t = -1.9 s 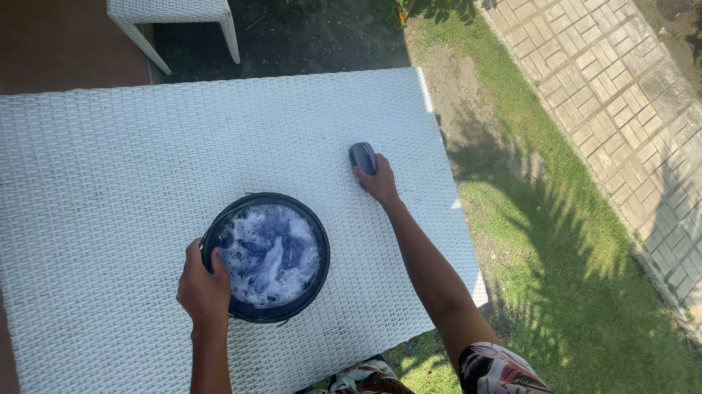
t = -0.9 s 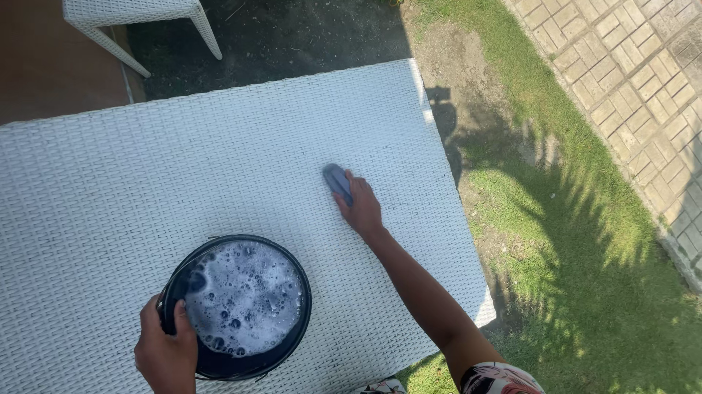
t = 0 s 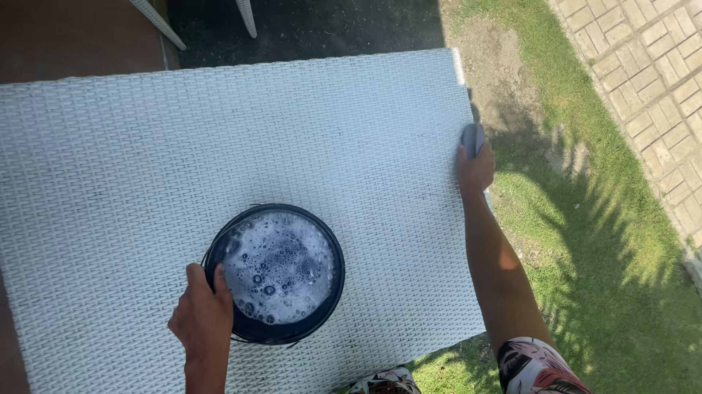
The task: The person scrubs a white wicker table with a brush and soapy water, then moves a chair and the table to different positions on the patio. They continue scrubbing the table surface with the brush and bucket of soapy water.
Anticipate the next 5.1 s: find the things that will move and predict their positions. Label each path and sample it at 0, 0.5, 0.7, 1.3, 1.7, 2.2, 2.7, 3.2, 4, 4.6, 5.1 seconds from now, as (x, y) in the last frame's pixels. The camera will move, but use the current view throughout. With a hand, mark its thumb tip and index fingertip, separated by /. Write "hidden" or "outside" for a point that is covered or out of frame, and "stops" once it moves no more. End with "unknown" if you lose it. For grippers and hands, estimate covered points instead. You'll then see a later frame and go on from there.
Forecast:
grey-blue scrub brush: (473, 142) (273, 159) (342, 139) (239, 207) (423, 187) (138, 329) (153, 272) (207, 176) (262, 139) (213, 136) (208, 160)
dark round bucket of soapy water: (274, 274) (240, 286) (194, 308) (149, 338) (134, 346) (167, 335) stops
left hand: (219, 270)/(205, 283) (181, 298)/(166, 313) (132, 325)/(113, 341) (79, 359)/(59, 374) (61, 366)/(22, 349) (101, 362)/(94, 321) (118, 354)/(116, 329) (77, 349)/(49, 315) (88, 343)/(68, 310) (90, 342)/(72, 308) (99, 336)/(85, 303)
right hand: (453, 145)/(473, 145) (278, 169)/(290, 140) (337, 149)/(357, 126) (243, 215)/(253, 184) (399, 184)/(425, 182) (147, 353)/(147, 310) (131, 297)/(164, 251) (208, 189)/(226, 158) (254, 148)/(276, 122) (214, 148)/(230, 117) (208, 173)/(227, 144)

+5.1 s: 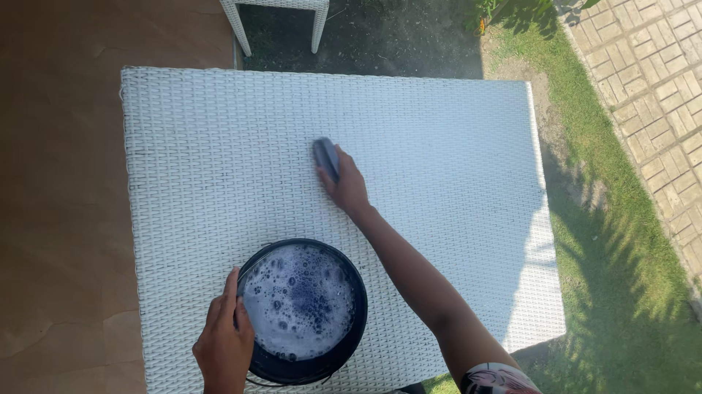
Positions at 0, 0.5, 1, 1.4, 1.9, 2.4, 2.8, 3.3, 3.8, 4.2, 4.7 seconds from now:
grey-blue scrub brush: (327, 159) (467, 173) (426, 186) (340, 191) (462, 189) (277, 323) (263, 318) (201, 174) (319, 163) (202, 165) (306, 158)
dark round bucket of soapy water: (299, 311) (299, 311) (299, 311) (299, 311) (299, 311) (299, 311) (299, 311) (220, 337) (217, 341) stops
left hand: (238, 306)/(231, 273) (243, 306)/(232, 275) (242, 306)/(230, 276) (242, 305)/(230, 274) (243, 306)/(231, 283) (242, 304)/(229, 283) (215, 315)/(204, 292) (143, 342)/(132, 314) (142, 344)/(131, 313) (147, 340)/(135, 310) (149, 340)/(135, 311)
right hand: (326, 170)/(344, 146) (449, 176)/(473, 168) (416, 193)/(438, 180) (339, 202)/(358, 180) (438, 197)/(464, 182) (296, 337)/(280, 306) (260, 349)/(259, 301) (177, 184)/(213, 167) (304, 168)/(333, 157) (197, 174)/(228, 158) (285, 163)/(317, 153)

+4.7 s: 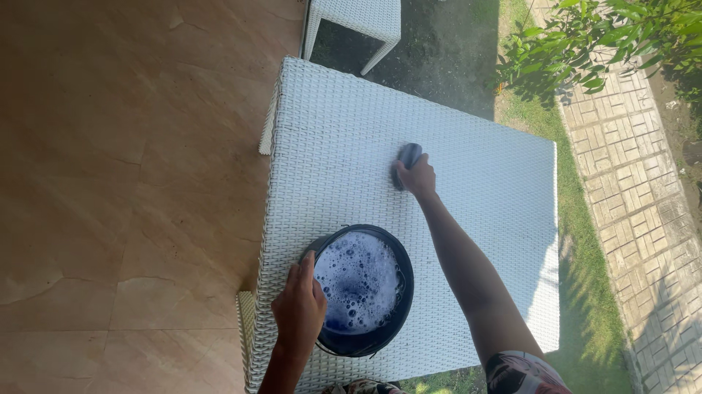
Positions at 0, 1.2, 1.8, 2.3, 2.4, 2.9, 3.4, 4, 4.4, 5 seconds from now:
grey-blue scrub brush: (407, 164) (404, 150) (383, 159) (289, 150) (266, 164) (282, 183) (291, 135) (295, 146) (264, 112) (323, 118)
dark round bucket of soapy water: (358, 290) (378, 285) stops
right hand: (391, 165)/(415, 163) (392, 157)/(416, 145) (374, 163)/(394, 150) (293, 169)/(306, 148) (276, 176)/(281, 152) (290, 197)/(293, 171) (292, 154)/(306, 135) (294, 159)/(308, 143) (263, 129)/(281, 112) (319, 136)/(337, 111)

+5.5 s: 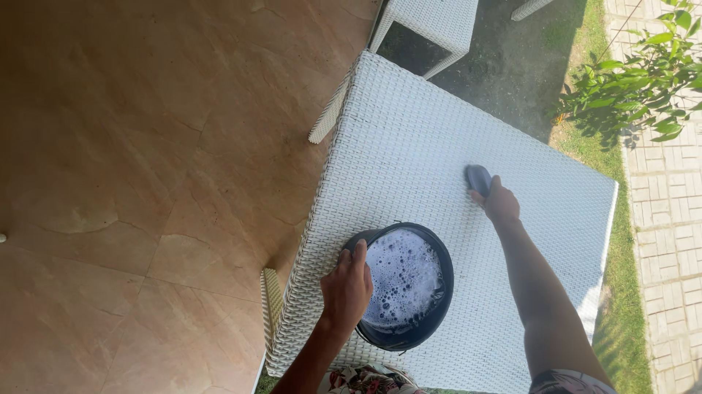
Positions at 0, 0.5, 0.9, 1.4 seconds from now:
grey-blue scrub brush: (478, 183) (456, 273) (453, 287) (572, 278)
left hand: (365, 262)/(360, 240) (403, 263)/(404, 241) (437, 271)/(442, 248) (458, 274)/(460, 252)
right hand: (467, 193)/(491, 183) (446, 288)/(466, 261) (446, 304)/(467, 287) (562, 282)/(571, 273)

